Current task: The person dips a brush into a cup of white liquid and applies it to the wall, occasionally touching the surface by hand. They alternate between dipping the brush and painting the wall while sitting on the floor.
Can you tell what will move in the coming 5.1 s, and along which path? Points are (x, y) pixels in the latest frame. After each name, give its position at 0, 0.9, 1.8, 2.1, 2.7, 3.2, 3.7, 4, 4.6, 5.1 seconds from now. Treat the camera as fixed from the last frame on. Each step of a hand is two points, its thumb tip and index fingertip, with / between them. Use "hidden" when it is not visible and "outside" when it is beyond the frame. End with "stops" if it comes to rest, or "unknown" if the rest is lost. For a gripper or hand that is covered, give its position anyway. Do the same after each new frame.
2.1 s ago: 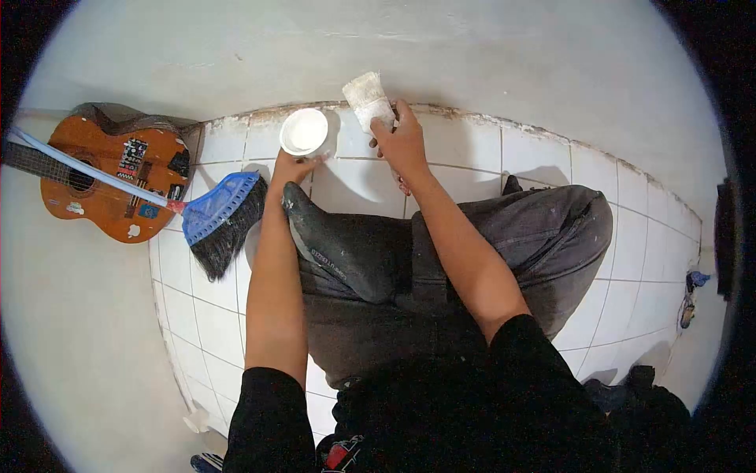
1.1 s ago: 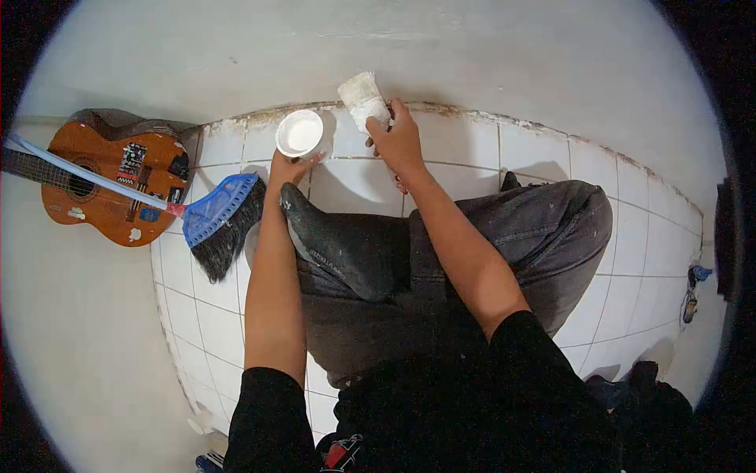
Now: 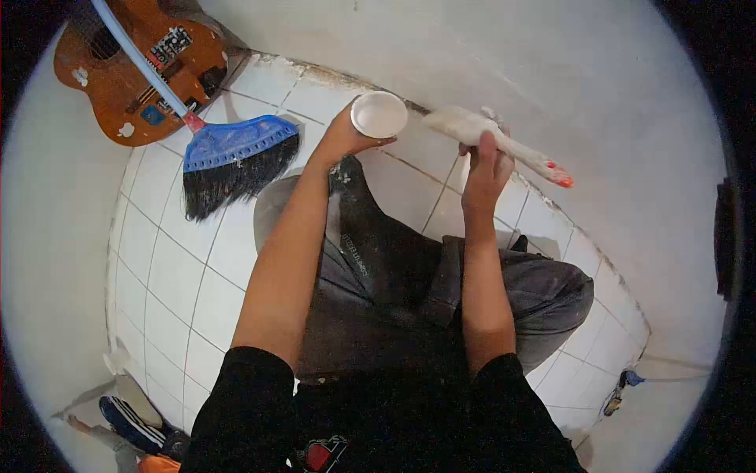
white paint cup: (379, 115) (392, 130) (380, 124) (384, 120) (384, 122) (388, 126) (393, 132) (397, 137) (397, 138) (391, 127)
paint-covered paintbrush with red tip: (487, 134) (452, 113) (426, 135) (421, 138) (426, 141) (444, 137) (442, 123) (437, 124) (430, 123) (452, 125)
left hand: (393, 141)/(379, 101) (391, 149)/(392, 111) (384, 136)/(385, 107) (385, 138)/(382, 106) (387, 142)/(382, 106) (395, 154)/(391, 104) (398, 162)/(396, 108) (398, 164)/(400, 114) (400, 171)/(408, 118) (402, 159)/(398, 107)
right hand: (475, 131)/(478, 114) (455, 112)/(464, 99) (424, 143)/(438, 120) (414, 148)/(427, 128) (412, 151)/(426, 128) (436, 142)/(455, 123) (434, 132)/(451, 116) (420, 137)/(437, 131) (413, 136)/(432, 135) (478, 120)/(473, 123)

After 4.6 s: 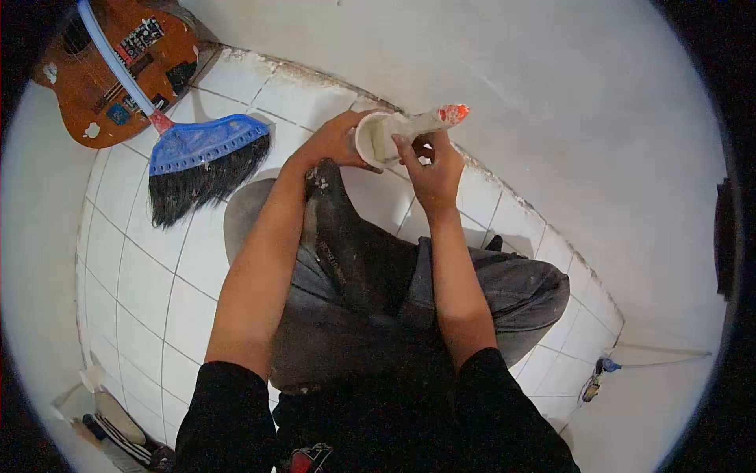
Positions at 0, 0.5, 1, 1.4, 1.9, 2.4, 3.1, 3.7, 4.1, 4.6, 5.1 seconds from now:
white paint cup: (374, 140) (369, 128) (365, 127) (362, 126) (364, 125) (360, 125) (337, 104) (291, 93) stops
paint-covered paintbrush with red tip: (411, 125) (434, 128) (439, 134) (431, 146) (487, 199) (506, 206) (508, 202) (430, 119) (412, 51) (400, 32) (575, 109)
left hand: (377, 174)/(386, 119) (380, 161)/(376, 107) (379, 158)/(366, 104) (376, 158)/(365, 103) (374, 156)/(365, 103) (374, 155)/(364, 103) (358, 127)/(338, 89) (323, 102)/(286, 80) (312, 96)/(273, 80) (315, 96)/(276, 79) (319, 97)/(284, 79)
right hand: (393, 139)/(413, 137) (461, 123)/(455, 126) (464, 144)/(444, 140) (463, 161)/(429, 158) (501, 223)/(495, 196) (526, 226)/(508, 199) (499, 225)/(516, 197) (423, 133)/(453, 128) (405, 55)/(432, 51) (391, 39)/(412, 35) (581, 119)/(586, 115)

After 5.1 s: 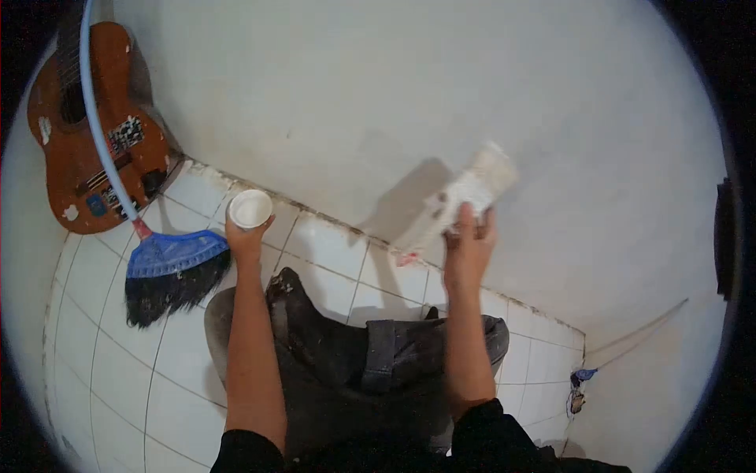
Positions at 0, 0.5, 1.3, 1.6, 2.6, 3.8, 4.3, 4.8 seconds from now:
paint-covered paintbrush with red tip: (464, 197) (536, 185) (532, 107) (511, 125) (530, 151) (477, 154) (509, 149) (444, 203)
right hand: (467, 205)/(475, 197) (544, 190)/(534, 179) (542, 103)/(530, 101) (520, 121)/(510, 119) (536, 150)/(525, 145) (482, 153)/(477, 150) (517, 147)/(507, 145) (447, 199)/(449, 198)

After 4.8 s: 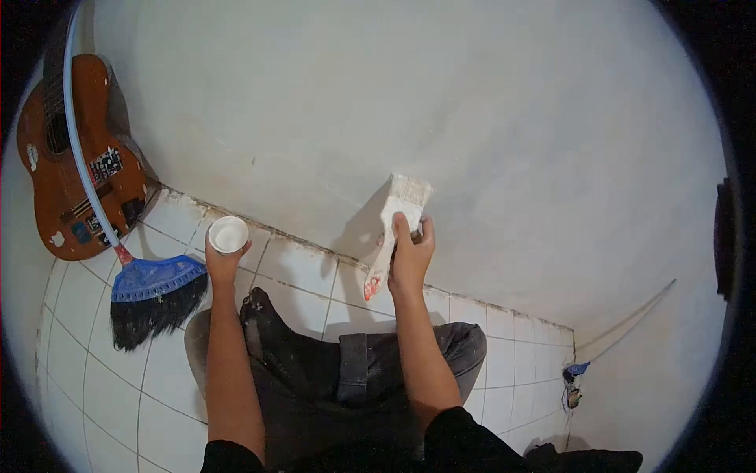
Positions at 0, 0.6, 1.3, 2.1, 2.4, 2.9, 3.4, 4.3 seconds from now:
paint-covered paintbrush with red tip: (399, 216) (439, 203) (412, 191) (421, 166) (417, 195) (431, 193) (427, 183) (441, 182)
right hand: (400, 213)/(404, 211) (423, 221)/(449, 201) (412, 210)/(423, 185) (426, 177)/(414, 189) (422, 204)/(412, 212) (424, 208)/(433, 208) (427, 194)/(427, 202) (434, 196)/(435, 201)

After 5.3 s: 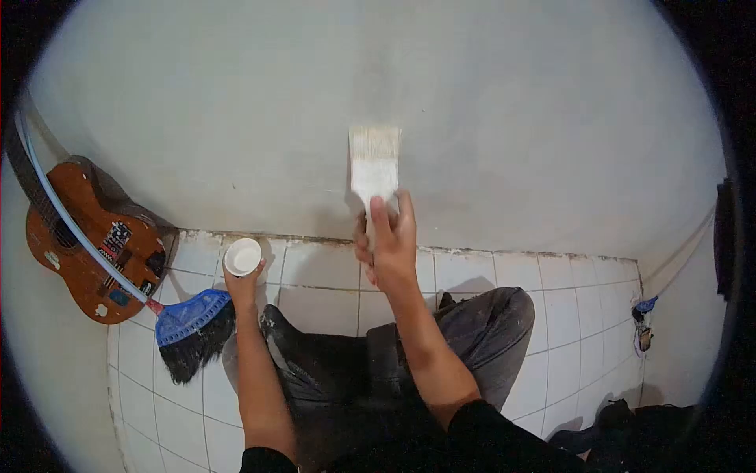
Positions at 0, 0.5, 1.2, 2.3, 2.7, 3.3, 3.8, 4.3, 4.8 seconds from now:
white paint cup: (243, 257) (242, 257) (247, 253) (387, 266) (394, 269) stops
paint-covered paintbrush with red tip: (376, 181) (396, 117) (430, 260) (492, 254) (487, 257) (484, 257) (471, 256) stops
left hand: (263, 261)/(237, 249) (263, 262)/(236, 250) (267, 266)/(238, 245) (400, 284)/(375, 253) (404, 289)/(384, 257) (368, 258)/(356, 236) (443, 123)/(465, 84) (436, 114)/(461, 83) (432, 110)/(464, 85)
right hand: (377, 199)/(374, 197) (404, 131)/(399, 137) (435, 272)/(426, 256) (498, 255)/(490, 257) (493, 255)/(483, 257) (490, 256)/(480, 255) (471, 251)/(462, 253) (467, 252)/(458, 255) (467, 253)/(458, 257)

